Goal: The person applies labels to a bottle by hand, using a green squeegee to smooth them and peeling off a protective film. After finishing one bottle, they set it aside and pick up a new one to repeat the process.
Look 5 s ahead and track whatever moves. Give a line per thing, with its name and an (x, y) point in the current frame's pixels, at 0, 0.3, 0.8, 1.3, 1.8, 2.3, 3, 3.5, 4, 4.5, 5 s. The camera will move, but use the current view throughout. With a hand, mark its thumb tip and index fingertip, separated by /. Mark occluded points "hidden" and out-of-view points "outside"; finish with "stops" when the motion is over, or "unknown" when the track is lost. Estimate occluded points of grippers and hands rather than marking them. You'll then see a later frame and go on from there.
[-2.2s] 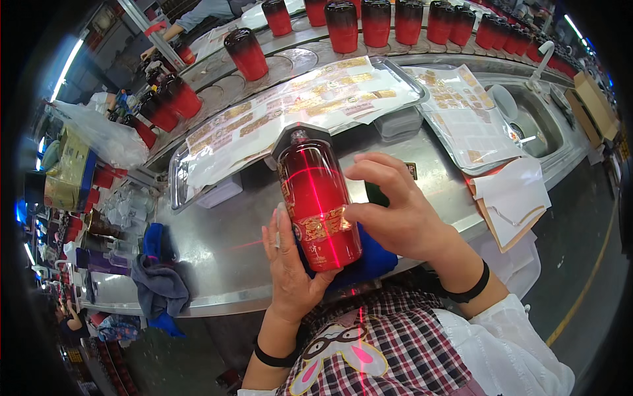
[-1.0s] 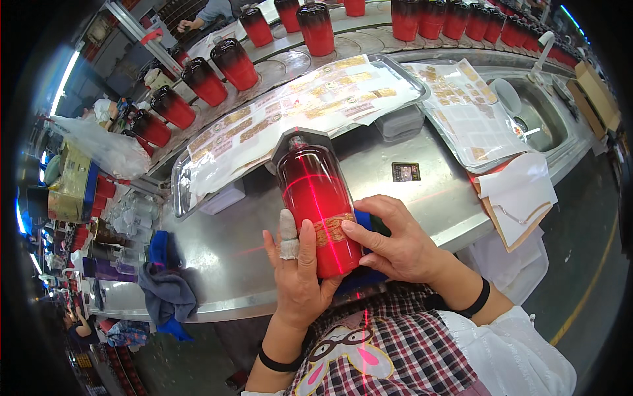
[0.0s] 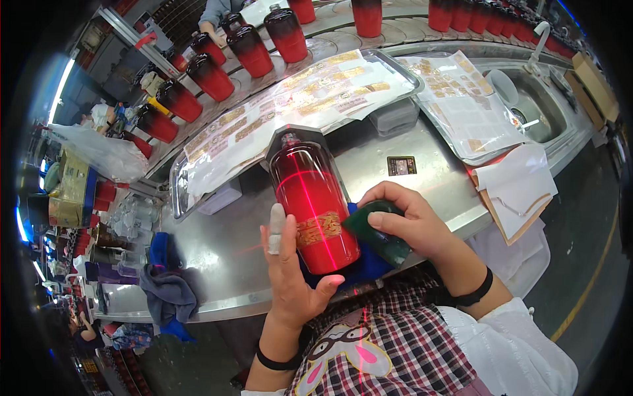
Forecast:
green squeegee: (377, 231) (368, 232) (374, 230) (377, 211) (368, 216) (343, 217) (346, 218) (371, 196) (358, 215) (355, 212) (360, 221)
left hand: (344, 273)/(285, 217) (353, 264)/(321, 217) (364, 266)/(317, 223) (372, 277)/(359, 241) (349, 261)/(342, 227) (335, 272)/(314, 237) (335, 262)/(291, 224) (336, 268)/(294, 232) (344, 262)/(281, 221) (346, 260)/(278, 216) (344, 261)/(274, 217)
right hand: (369, 219)/(361, 206) (361, 226)/(349, 209) (369, 220)/(361, 207) (375, 200)/(374, 189) (363, 203)/(360, 189) (336, 209)/(335, 191) (339, 210)/(339, 191) (363, 189)/(367, 176) (354, 204)/(354, 188) (348, 209)/(348, 197) (352, 217)/(350, 201)

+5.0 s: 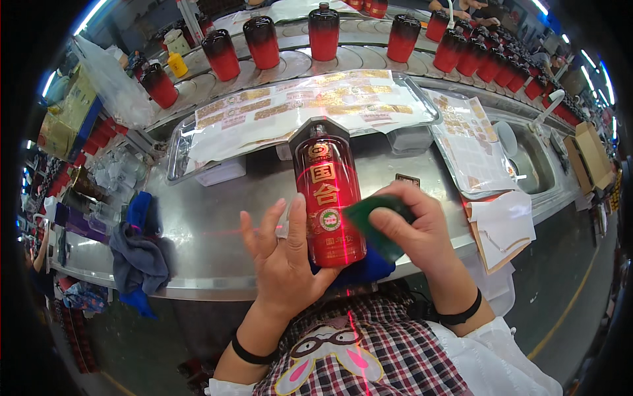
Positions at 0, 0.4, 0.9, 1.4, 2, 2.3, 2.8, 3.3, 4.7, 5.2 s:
green squeegee: (377, 223) (362, 238) (357, 227) (376, 223) (377, 222) (379, 223) (378, 222) (379, 224) (372, 224) (369, 252)
left hand: (344, 260)/(295, 200) (349, 263)/(295, 200) (349, 264)/(295, 204) (354, 270)/(312, 226) (354, 267)/(324, 224) (304, 241)/(292, 218) (316, 235)/(301, 209) (321, 235)/(301, 208) (347, 261)/(300, 204) (341, 261)/(291, 202)
right hand: (372, 216)/(370, 202) (362, 241)/(355, 223) (371, 244)/(360, 225) (372, 213)/(377, 208) (373, 211)/(377, 207) (374, 210)/(377, 206) (374, 210)/(377, 206) (375, 211)/(377, 207) (372, 209)/(371, 209) (379, 266)/(379, 252)

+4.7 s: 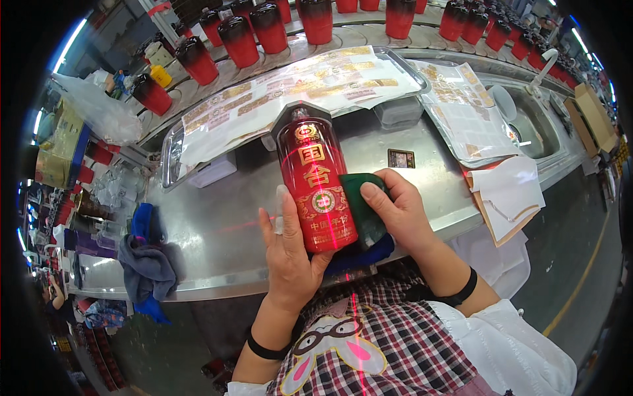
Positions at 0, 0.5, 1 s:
green squeegee: (364, 205) (361, 233) (379, 224)
left hand: (342, 245)/(285, 193) (337, 246)/(277, 192) (315, 227)/(279, 181)
right hand: (361, 189)/(362, 189) (375, 247)/(370, 233) (374, 234)/(375, 221)

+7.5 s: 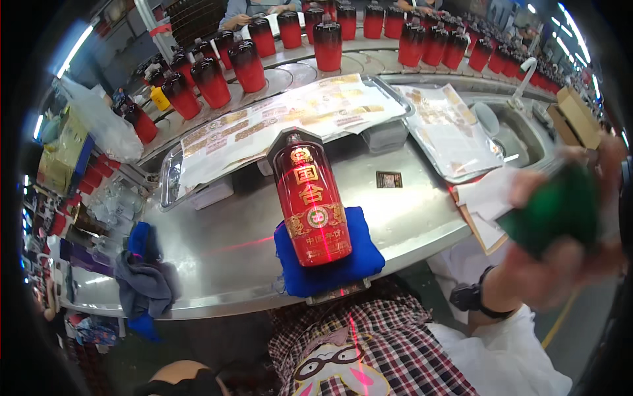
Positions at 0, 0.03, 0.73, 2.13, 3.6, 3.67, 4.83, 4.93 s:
green squeegee: (554, 213) (569, 226) (392, 230) (371, 239) (379, 243) stops
right hand: (547, 238)/(562, 161) (559, 245)/(574, 171) (396, 223)/(382, 196) (371, 234)/(362, 222) (377, 236)/(370, 225) (378, 237)/(371, 226) unknown

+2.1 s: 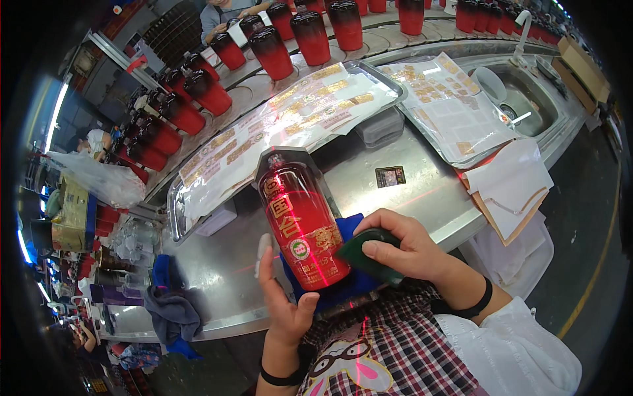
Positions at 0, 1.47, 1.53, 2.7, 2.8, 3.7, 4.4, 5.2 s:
green squeegee: (368, 252) (380, 252) stops
left hand: (320, 295)/(262, 248) (262, 304)/(253, 254) (264, 305)/(255, 253) (268, 291)/(263, 250) (268, 290)/(261, 251) (267, 286)/(264, 254) (305, 279)/(301, 284) (299, 276)/(301, 278)
right hand: (366, 249)/(358, 234) (376, 246)/(370, 233) (377, 246)/(371, 233) unknown

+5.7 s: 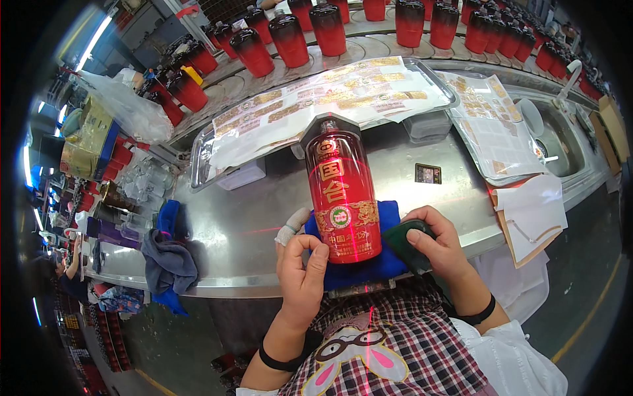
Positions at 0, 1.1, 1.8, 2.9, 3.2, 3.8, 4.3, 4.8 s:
green squeegee: (408, 243) (411, 241) (414, 240) (420, 234) (391, 227) (392, 226) (394, 228) (393, 233)
left hand: (324, 246)/(322, 248) (336, 277)/(330, 258) (347, 282)/(332, 252) (347, 257)/(322, 222) (348, 257)/(330, 219) (350, 261)/(311, 224) (356, 262)/(310, 211) (365, 258)/(309, 205)
right hand: (409, 235)/(403, 223) (412, 230)/(407, 221) (414, 227)/(410, 218) (422, 222)/(417, 213) (391, 218)/(391, 202) (391, 215)/(390, 203) (395, 219)/(394, 206) (387, 249)/(386, 225)

